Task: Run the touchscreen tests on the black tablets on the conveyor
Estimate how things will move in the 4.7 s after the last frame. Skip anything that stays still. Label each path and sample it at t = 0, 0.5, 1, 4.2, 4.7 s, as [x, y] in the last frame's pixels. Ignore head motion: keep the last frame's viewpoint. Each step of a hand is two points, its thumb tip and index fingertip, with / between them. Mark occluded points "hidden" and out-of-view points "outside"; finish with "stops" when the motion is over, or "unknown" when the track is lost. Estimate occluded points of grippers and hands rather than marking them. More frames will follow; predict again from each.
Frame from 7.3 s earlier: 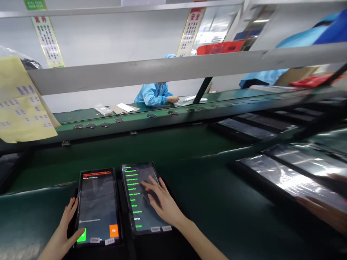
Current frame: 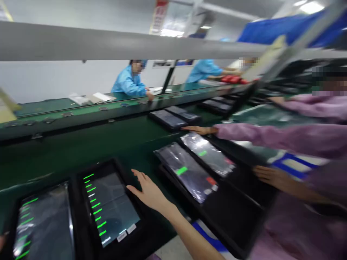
black tablet: [44, 227] [44, 227] [44, 227] hidden [82, 197]
black tablet: [110, 204] [110, 204] [110, 204] hidden [127, 182]
right hand: [129, 187]/[130, 171] [140, 215]/[137, 179] [133, 190]/[134, 169] unknown

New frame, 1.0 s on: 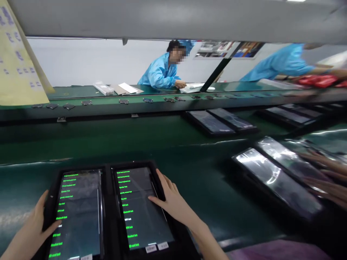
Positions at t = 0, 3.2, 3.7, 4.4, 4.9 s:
black tablet: [78, 215] hidden [99, 186] [92, 188] [92, 188]
black tablet: [142, 209] hidden [148, 183] [146, 189] [146, 189]

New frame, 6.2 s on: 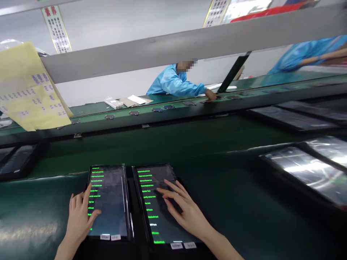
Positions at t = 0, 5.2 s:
black tablet: [107, 202] [96, 245]
black tablet: [164, 206] [162, 240]
black foam tray: [137, 218] [130, 252]
left hand: [96, 205]/[89, 186] [83, 218]/[71, 208]
right hand: [166, 200]/[160, 198] [203, 231]/[205, 230]

